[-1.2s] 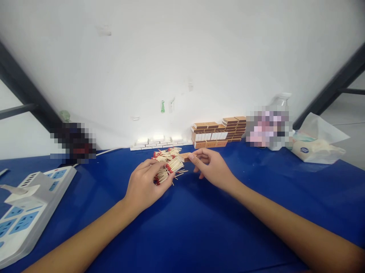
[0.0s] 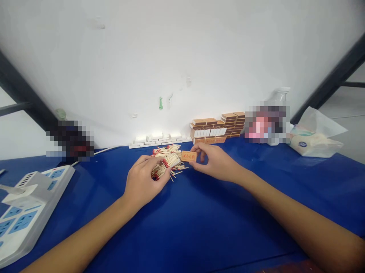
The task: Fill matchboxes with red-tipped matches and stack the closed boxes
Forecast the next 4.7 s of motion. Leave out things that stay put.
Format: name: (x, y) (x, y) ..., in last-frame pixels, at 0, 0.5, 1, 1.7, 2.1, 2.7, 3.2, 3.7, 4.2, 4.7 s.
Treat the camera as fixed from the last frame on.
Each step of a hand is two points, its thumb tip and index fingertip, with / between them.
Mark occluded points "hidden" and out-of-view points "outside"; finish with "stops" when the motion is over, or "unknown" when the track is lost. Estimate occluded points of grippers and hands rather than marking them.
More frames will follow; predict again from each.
orange matchbox sleeve: (189, 156) (197, 163) (195, 158) (190, 161) (184, 165) (182, 177) (175, 161) (174, 160) (126, 147) (118, 158)
white matchbox tray filled with matches: (160, 171) (161, 172) (162, 172) (164, 174) (167, 174) hidden hidden hidden hidden hidden
left hand: (168, 168)/(165, 159) (169, 169)/(167, 161) (169, 170)/(168, 161) (171, 173)/(172, 162) (178, 178)/(176, 164) (184, 192)/(177, 171) (173, 171)/(170, 161) (171, 170)/(170, 159) (124, 153)/(121, 151) (116, 161)/(113, 158)
right hand: (192, 163)/(192, 156) (200, 166)/(199, 157) (199, 164)/(196, 156) (193, 168)/(188, 157) (190, 173)/(184, 159) (189, 185)/(180, 168) (181, 174)/(173, 155) (183, 173)/(175, 152) (192, 160)/(187, 154) (193, 158)/(190, 156)

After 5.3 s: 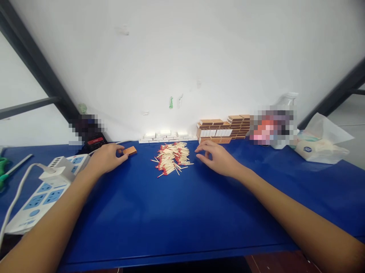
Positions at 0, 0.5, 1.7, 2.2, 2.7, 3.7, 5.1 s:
left hand: (128, 155)/(124, 152) (137, 148)/(133, 143) (191, 186)/(190, 177) (187, 187)/(186, 179) (189, 190)/(187, 181) (189, 187)/(189, 172) (189, 187)/(188, 166)
right hand: (198, 156)/(196, 154) (198, 155)/(196, 154) (200, 153)/(199, 153) (197, 158)/(195, 157) (197, 160)/(194, 159) (189, 177)/(193, 181) (190, 176)/(190, 179)

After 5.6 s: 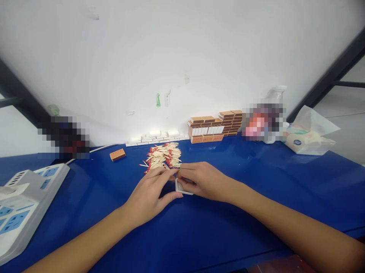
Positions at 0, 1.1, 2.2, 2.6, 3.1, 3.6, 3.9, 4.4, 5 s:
white matchbox tray: (182, 187) (182, 188) (182, 189) (181, 186) (178, 183) (178, 182) (177, 180) (175, 178) (174, 174)
left hand: (181, 193)/(180, 170) (180, 194)/(180, 185) (180, 195)/(180, 186) (179, 193)/(178, 184) (177, 190)/(175, 181) (176, 188)/(175, 179) (175, 186)/(174, 177) (174, 183)/(172, 176) (172, 179)/(169, 172)
right hand: (181, 181)/(182, 184) (183, 164)/(185, 165) (177, 167)/(179, 165) (177, 167)/(179, 166) (179, 167)/(181, 166) (181, 166)/(183, 168) (182, 163)/(185, 166) stops

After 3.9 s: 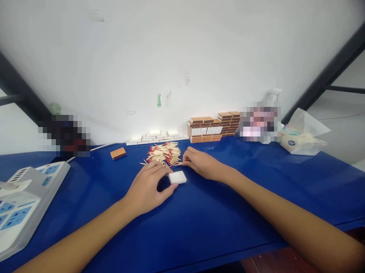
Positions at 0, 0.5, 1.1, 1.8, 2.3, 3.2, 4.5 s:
small bunch of red-tipped matches: (177, 164) (180, 162) (179, 163) (179, 168) (177, 175) stops
left hand: (176, 184)/(174, 175) (174, 181)/(173, 174) (172, 177)/(170, 170) (174, 178)/(172, 170) stops
right hand: (182, 162)/(185, 164) (185, 159)/(188, 162) (184, 161)/(187, 163) (183, 167)/(186, 169) (180, 173)/(182, 174) stops

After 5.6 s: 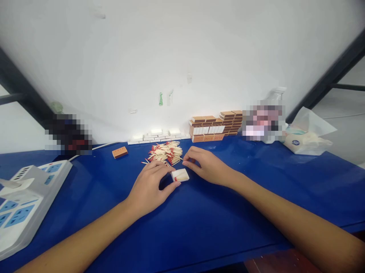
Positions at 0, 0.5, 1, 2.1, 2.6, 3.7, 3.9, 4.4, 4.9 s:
white matchbox tray: (180, 176) (182, 181) (182, 180) (175, 170) (175, 173) (179, 175) stops
small bunch of red-tipped matches: hidden hidden hidden (177, 159) (175, 173) hidden hidden hidden hidden
right hand: (185, 162)/(185, 165) (179, 161)/(181, 160) (177, 160)/(179, 160) (183, 159)/(184, 160) (179, 172)/(178, 173) (180, 165)/(178, 164) (179, 164)/(180, 165) (182, 164)/(184, 166) (182, 166)/(183, 166)

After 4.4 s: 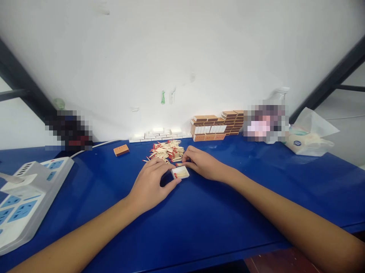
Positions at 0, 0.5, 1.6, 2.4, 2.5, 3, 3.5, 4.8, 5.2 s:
small bunch of red-tipped matches: (180, 163) (180, 165) (181, 166) (177, 172) (178, 173) hidden hidden hidden hidden
right hand: (184, 162)/(185, 164) (183, 164)/(185, 164) (184, 163)/(187, 166) (180, 170)/(182, 172) (181, 170)/(183, 172) (180, 162)/(178, 160) (179, 161)/(180, 162) (181, 162)/(184, 163) (182, 163)/(185, 164)

